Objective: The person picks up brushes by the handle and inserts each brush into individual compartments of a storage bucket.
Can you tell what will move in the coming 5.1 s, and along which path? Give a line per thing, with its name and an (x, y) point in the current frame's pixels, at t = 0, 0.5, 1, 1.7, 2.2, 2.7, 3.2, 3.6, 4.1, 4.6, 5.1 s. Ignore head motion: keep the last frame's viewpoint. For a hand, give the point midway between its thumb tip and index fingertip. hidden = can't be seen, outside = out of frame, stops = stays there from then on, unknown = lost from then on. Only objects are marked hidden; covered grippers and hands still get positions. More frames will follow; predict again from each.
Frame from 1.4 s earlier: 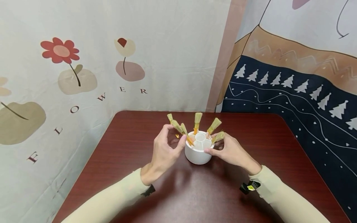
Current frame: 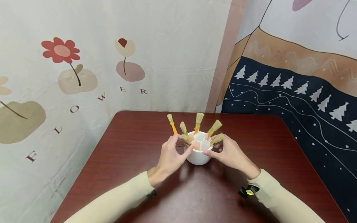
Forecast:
yellow-handled brush: (173, 126) (173, 126) (173, 126) (173, 126) (173, 126) (172, 126) (173, 126) (171, 128) (170, 132) (166, 137) (167, 137)
left hand: (185, 145) (184, 146) (183, 145) (170, 134) (169, 131) (171, 127) (172, 128) (170, 130) (167, 135) (163, 141) (165, 134)

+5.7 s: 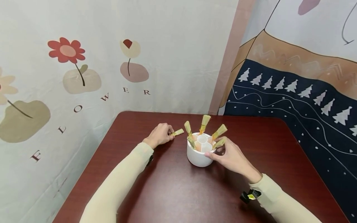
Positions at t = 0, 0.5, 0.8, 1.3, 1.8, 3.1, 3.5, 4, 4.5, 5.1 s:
yellow-handled brush: (172, 135) (170, 132) (167, 127) (168, 122) (171, 121) (185, 128) (195, 134) (199, 140) (200, 145) (201, 147)
left hand: (168, 136) (166, 133) (164, 127) (164, 121) (167, 120) (179, 126) (189, 132) (193, 140) (195, 146) (196, 149)

